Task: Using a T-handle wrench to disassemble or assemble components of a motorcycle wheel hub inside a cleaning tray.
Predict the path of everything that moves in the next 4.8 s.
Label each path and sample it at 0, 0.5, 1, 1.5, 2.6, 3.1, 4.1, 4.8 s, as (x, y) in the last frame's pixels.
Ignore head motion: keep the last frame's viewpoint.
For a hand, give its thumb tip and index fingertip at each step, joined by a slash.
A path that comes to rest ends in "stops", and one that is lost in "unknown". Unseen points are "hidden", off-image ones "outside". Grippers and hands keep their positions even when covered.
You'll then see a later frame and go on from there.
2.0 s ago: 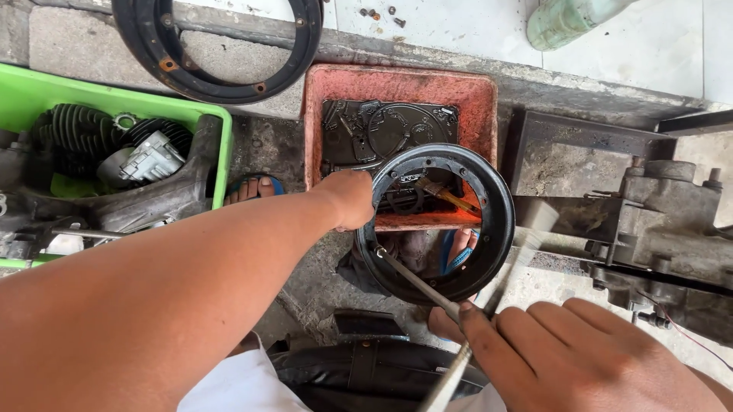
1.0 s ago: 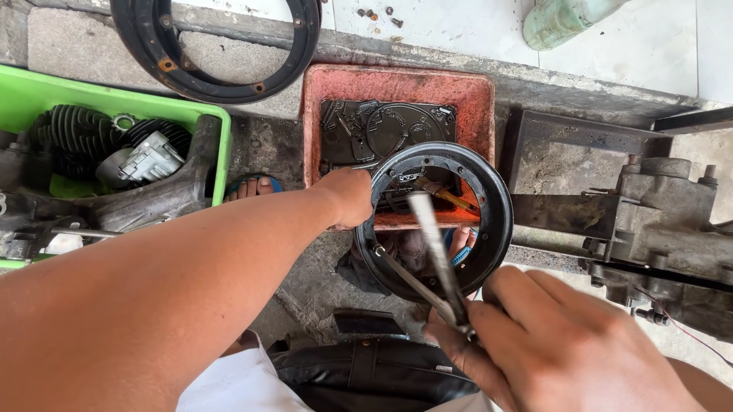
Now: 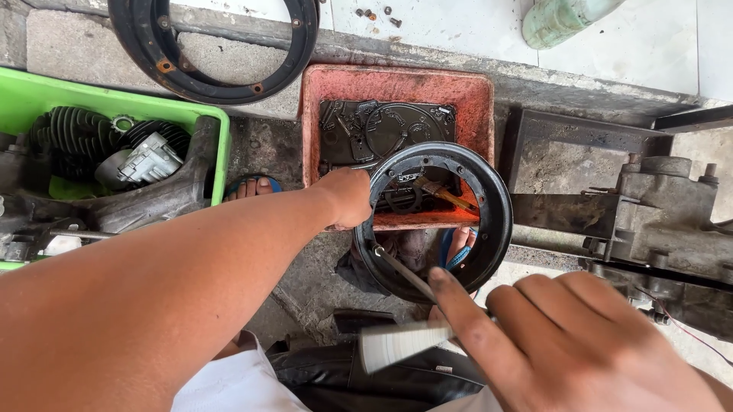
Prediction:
steel T-handle socket wrench: (435, 298) (437, 298) (436, 294) (431, 289) (428, 299) (435, 287) (439, 302) (524, 332)
left hand: (349, 208)/(353, 214) (351, 207)/(354, 213) (347, 211)/(350, 224) (357, 207)/(358, 203) (359, 205)/(361, 195) (352, 209)/(355, 212) (356, 209)/(364, 194) (354, 206)/(359, 203)
right hand: outside/(438, 276) (463, 377)/(453, 311) (443, 363)/(450, 287) (484, 356)/(431, 310) outside/(405, 315) (455, 358)/(434, 264) (429, 334)/(472, 335) (568, 391)/(551, 348)

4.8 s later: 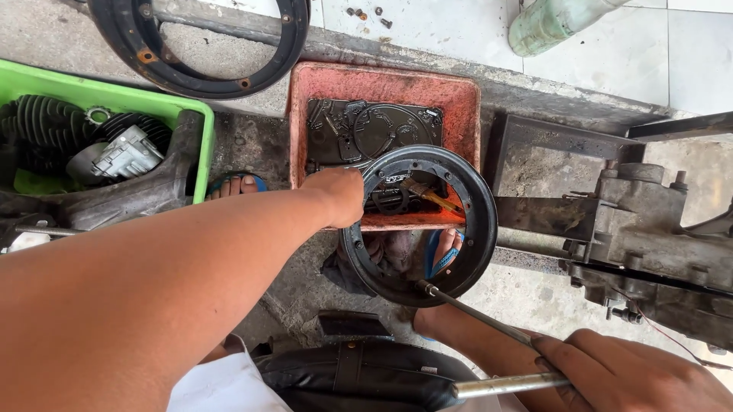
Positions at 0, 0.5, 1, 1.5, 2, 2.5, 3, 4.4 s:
steel T-handle socket wrench: (508, 331) (510, 333) (506, 340) (503, 347) (492, 334) (511, 345) (531, 335) (513, 352)
left hand: (342, 205)/(347, 202) (348, 207)/(346, 209) (346, 206)/(348, 206) (346, 208)/(347, 210) (354, 212)/(358, 176) (358, 215)/(357, 183) (351, 207)/(358, 166) (355, 206)/(356, 172)
right hand: (550, 388)/(535, 346) (534, 389)/(528, 353) (533, 406)/(526, 369) (529, 405)/(501, 374) (516, 386)/(459, 308) (550, 396)/(538, 343) outside/(478, 310) (529, 384)/(574, 385)

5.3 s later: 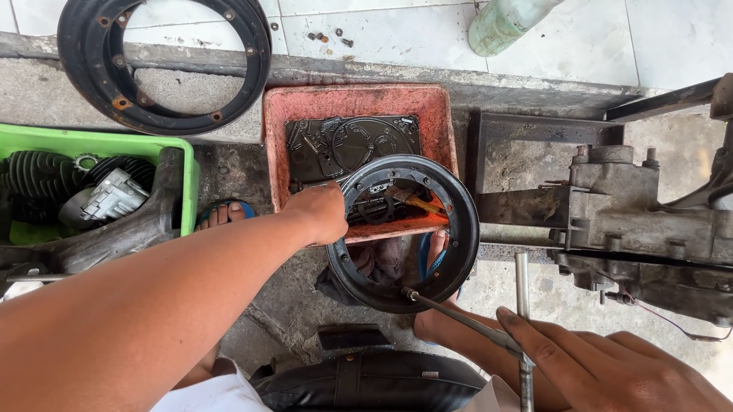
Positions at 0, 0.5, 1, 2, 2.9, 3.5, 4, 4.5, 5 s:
steel T-handle socket wrench: (488, 333) (481, 335) (482, 345) (488, 333) (489, 341) (474, 336) (477, 331) (465, 337) (455, 342)
right hand: outside/(435, 308) (504, 378)/(497, 311) outside/(487, 355) (528, 381)/(531, 345) (522, 378)/(530, 349) outside/(413, 313) (500, 377)/(477, 317) outside/(459, 347) (488, 393)/(471, 335)

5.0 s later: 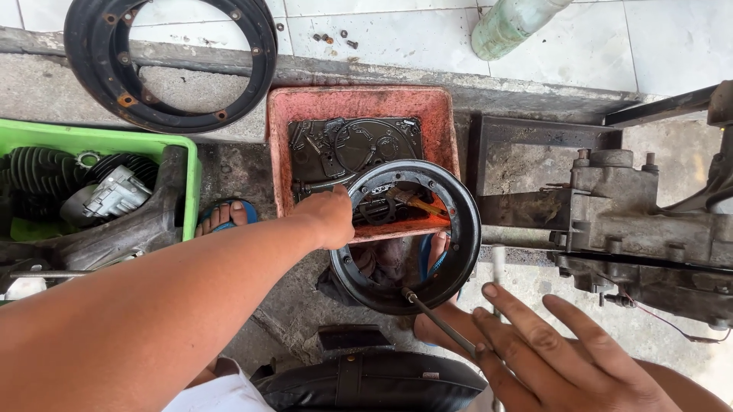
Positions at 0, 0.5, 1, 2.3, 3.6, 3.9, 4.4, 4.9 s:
steel T-handle socket wrench: (464, 342) (478, 342) (500, 330) (552, 276) (549, 279) (534, 285) (543, 274) (560, 296)
left hand: (337, 229)/(339, 192) (340, 228)/(340, 185) (334, 225)/(340, 188) (339, 222)/(332, 212) (339, 224)/(334, 214) (339, 226)/(333, 223) (332, 224)/(334, 215) (332, 224)/(334, 217)
right hand: (496, 393)/(480, 336) (503, 380)/(513, 333) (520, 396)/(519, 353) (601, 303)/(579, 278) (589, 306)/(566, 283) (565, 312)/(540, 282) (563, 289)/(574, 251) (565, 312)/(610, 315)

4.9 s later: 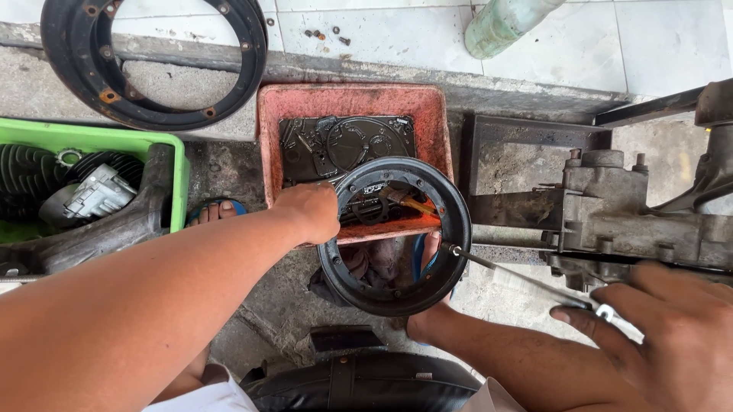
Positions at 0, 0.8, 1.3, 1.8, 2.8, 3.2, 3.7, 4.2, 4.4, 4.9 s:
steel T-handle socket wrench: (550, 292) (523, 294) (525, 295) (538, 282) (539, 275) (546, 274) (546, 275) (539, 277) (543, 272) (545, 279)
right hand: (555, 308)/(600, 311) (503, 289)/(551, 251) (543, 327)/(540, 271) (553, 294)/(568, 266) (598, 322)/(567, 256) (564, 294)/(584, 231) (577, 316)/(578, 265) (566, 272)/(588, 234) (574, 266)/(567, 235) (561, 286)/(620, 321)

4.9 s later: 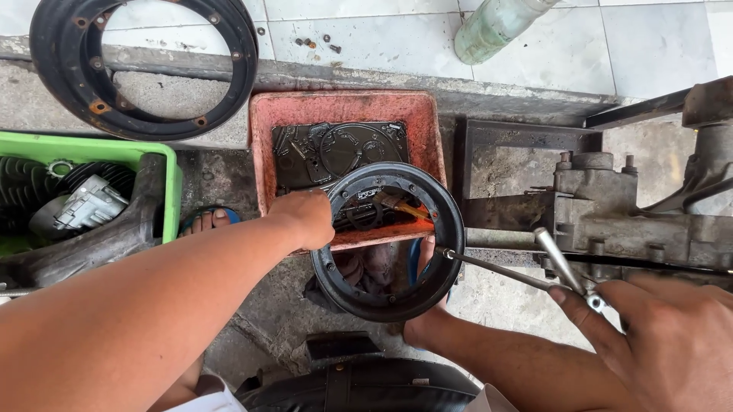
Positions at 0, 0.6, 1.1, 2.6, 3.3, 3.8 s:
steel T-handle socket wrench: (541, 284) (545, 289) (551, 280) (555, 253) (543, 275) (549, 275)
right hand: (557, 290)/(616, 324) (591, 311)/(564, 277) (573, 313)/(593, 271) (641, 321)/(586, 249) (611, 277)/(574, 250) (590, 299)/(614, 226)

